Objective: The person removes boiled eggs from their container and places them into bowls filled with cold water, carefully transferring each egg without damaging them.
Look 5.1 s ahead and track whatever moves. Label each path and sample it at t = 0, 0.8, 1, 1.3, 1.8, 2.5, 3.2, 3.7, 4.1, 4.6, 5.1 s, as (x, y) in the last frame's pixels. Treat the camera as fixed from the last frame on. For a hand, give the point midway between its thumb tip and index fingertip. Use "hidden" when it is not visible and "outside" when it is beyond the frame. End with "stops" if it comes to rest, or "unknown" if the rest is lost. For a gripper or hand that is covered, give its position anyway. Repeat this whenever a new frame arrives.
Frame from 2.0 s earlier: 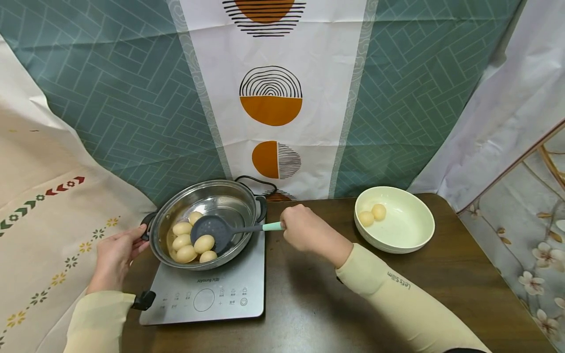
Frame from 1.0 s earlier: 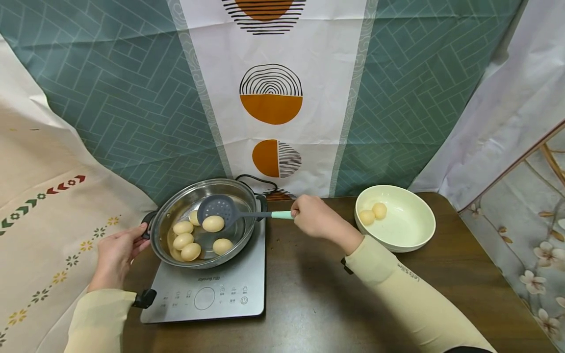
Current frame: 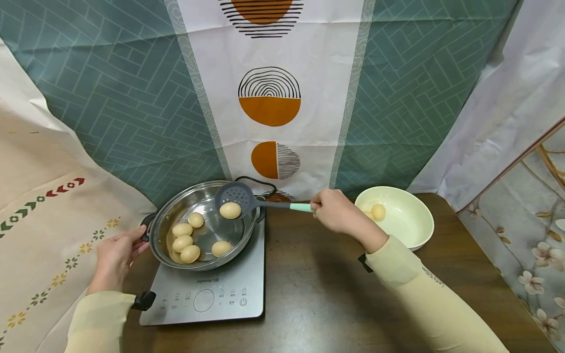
grey slotted spoon with mint handle: (256, 203) (291, 189) (300, 187) (313, 185) (334, 184) (376, 189) (395, 205) (410, 216) (410, 220) (413, 221) (416, 218)
boiled egg: (230, 210) (266, 192) (275, 191) (289, 187) (308, 184) (349, 185) (368, 201) (382, 212) (383, 217) (386, 221) (390, 219)
right hand: (316, 211) (349, 203) (359, 204) (374, 204) (396, 206) (438, 219) unknown

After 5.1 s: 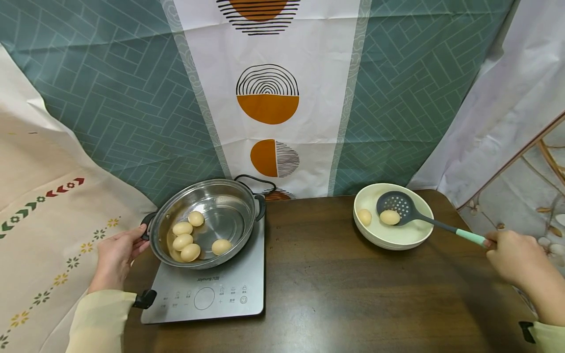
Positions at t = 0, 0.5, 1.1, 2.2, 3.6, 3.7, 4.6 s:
grey slotted spoon with mint handle: (416, 215) (416, 212) (413, 208) (401, 195) (294, 182) (284, 187) (238, 210)
boiled egg: (389, 217) (391, 215) (388, 213) (394, 234) stops
right hand: (487, 242) (487, 243) (484, 242) (469, 227) (354, 203) (343, 205) (291, 218)

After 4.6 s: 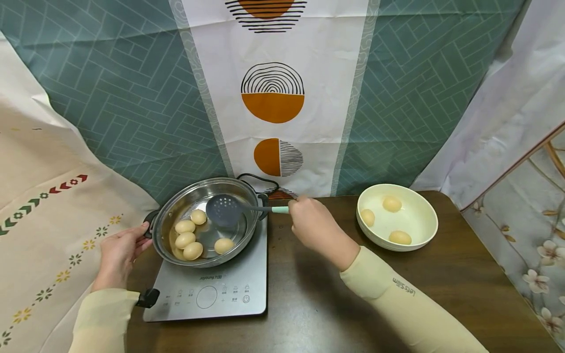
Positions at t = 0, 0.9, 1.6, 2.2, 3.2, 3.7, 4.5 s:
grey slotted spoon with mint handle: (242, 209) (233, 233) (227, 238) (235, 217) (242, 212) (258, 204) (294, 191)
boiled egg: (224, 246) (210, 254) (199, 252) (208, 226) (214, 219) (229, 210) (266, 193)
right hand: (295, 218) (291, 231) (284, 235) (298, 224) (302, 219) (317, 216) (355, 210)

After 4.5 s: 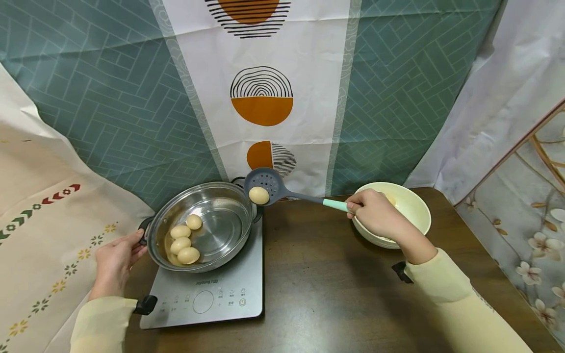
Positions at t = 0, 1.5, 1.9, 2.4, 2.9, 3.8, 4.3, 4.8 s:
grey slotted spoon with mint handle: (285, 192) (364, 185) (381, 190) (396, 200) (400, 203) (404, 205) (404, 204) (407, 198)
boiled egg: (259, 195) (337, 180) (355, 185) (369, 194) (374, 199) (379, 206) (378, 208) (377, 212)
right hand: (345, 209) (426, 214) (440, 223) (453, 235) (457, 237) (462, 237) (462, 235) (467, 232)

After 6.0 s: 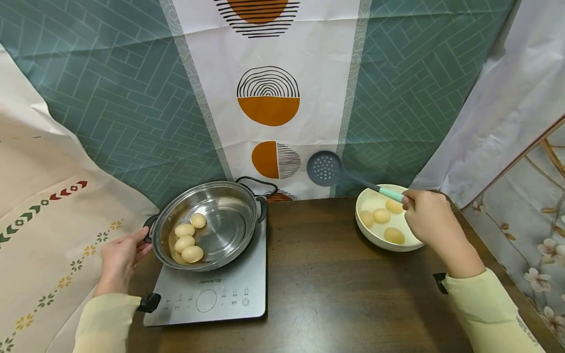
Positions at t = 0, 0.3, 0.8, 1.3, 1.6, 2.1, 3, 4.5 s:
grey slotted spoon with mint handle: (343, 174) (312, 172) (264, 187) (236, 211) (229, 222) (223, 231) (220, 244) (228, 229)
boiled egg: (192, 254) (192, 254) (192, 254) (192, 254) (192, 254) (192, 254) (196, 257) (210, 235)
right hand: (403, 203) (368, 197) (319, 206) (292, 225) (281, 233) (271, 239) (278, 243) (287, 234)

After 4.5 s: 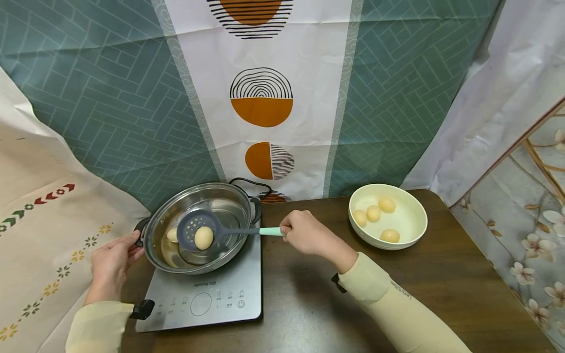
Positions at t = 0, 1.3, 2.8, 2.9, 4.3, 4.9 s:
grey slotted spoon with mint handle: (222, 230) (272, 202) (350, 192) (358, 192) (405, 207) (400, 213)
boiled egg: (204, 237) (257, 203) (334, 188) (343, 189) (385, 202) (371, 208)
right hand: (282, 234) (331, 217) (410, 219) (417, 221) (461, 241) (458, 240)

